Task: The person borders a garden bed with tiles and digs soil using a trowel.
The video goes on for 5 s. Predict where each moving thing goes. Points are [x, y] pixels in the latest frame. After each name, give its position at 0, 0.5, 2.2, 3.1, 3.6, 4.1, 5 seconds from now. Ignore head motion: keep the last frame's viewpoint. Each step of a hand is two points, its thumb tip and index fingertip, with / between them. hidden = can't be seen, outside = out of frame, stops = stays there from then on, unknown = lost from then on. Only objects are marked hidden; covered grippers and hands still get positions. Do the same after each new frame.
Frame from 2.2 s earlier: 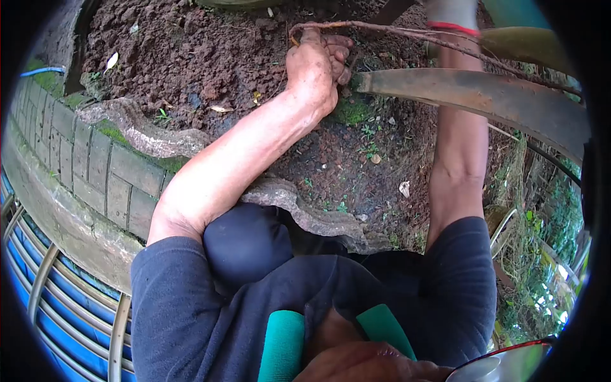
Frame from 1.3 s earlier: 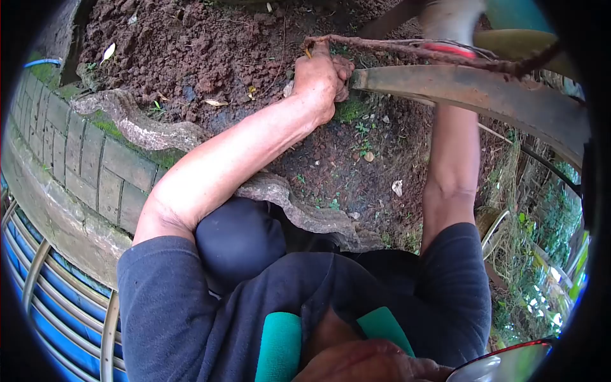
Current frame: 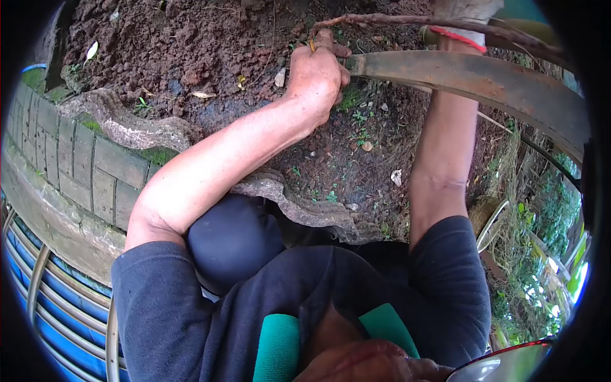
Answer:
rusty trowel with wooden handle: hidden [400, 58] [403, 190] stops
long brown root: [430, 21] [391, 23] hidden hidden hidden hidden hidden
left hand: [319, 34]/[343, 56] [262, 98]/[266, 98] [404, 177]/[402, 178] [386, 149]/[401, 133] [379, 132]/[393, 111] unknown
right hand: outside [421, 139]/[428, 124] [533, 165]/[530, 167] [500, 188]/[493, 178] [497, 147]/[497, 144] unknown

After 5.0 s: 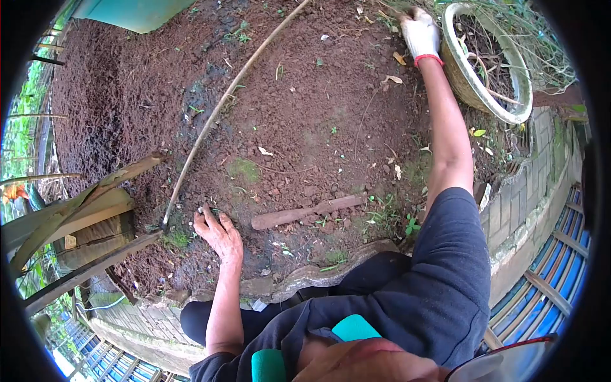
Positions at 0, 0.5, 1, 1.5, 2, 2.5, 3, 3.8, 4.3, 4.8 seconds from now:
left hand: [221, 217]/[203, 205] [220, 216]/[203, 205] [219, 215]/[204, 205] [219, 225]/[212, 218] [205, 229]/[198, 221] [211, 231]/[203, 222] [218, 232]/[210, 227] [216, 264]/[200, 237] [212, 244]/[200, 229] unknown
right hand: [400, 15]/[409, 11] [377, 34]/[379, 24] [377, 81]/[371, 80] outside [224, 55]/[222, 47] [205, 66]/[208, 56] [187, 117]/[184, 107] [244, 32]/[242, 33] [194, 75]/[197, 74] unknown

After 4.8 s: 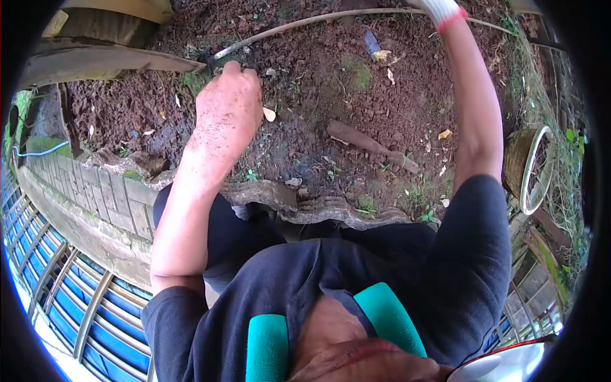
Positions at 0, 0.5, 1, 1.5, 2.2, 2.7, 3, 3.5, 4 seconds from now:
rusty trowel with wooden handle: [371, 145] [371, 145] [374, 156] [371, 157] [378, 102] [444, 160] [478, 135] [480, 139] [453, 104]
small blue plastic wrapper: [372, 44] [372, 44] [361, 49] [365, 55] hidden hidden hidden hidden hidden

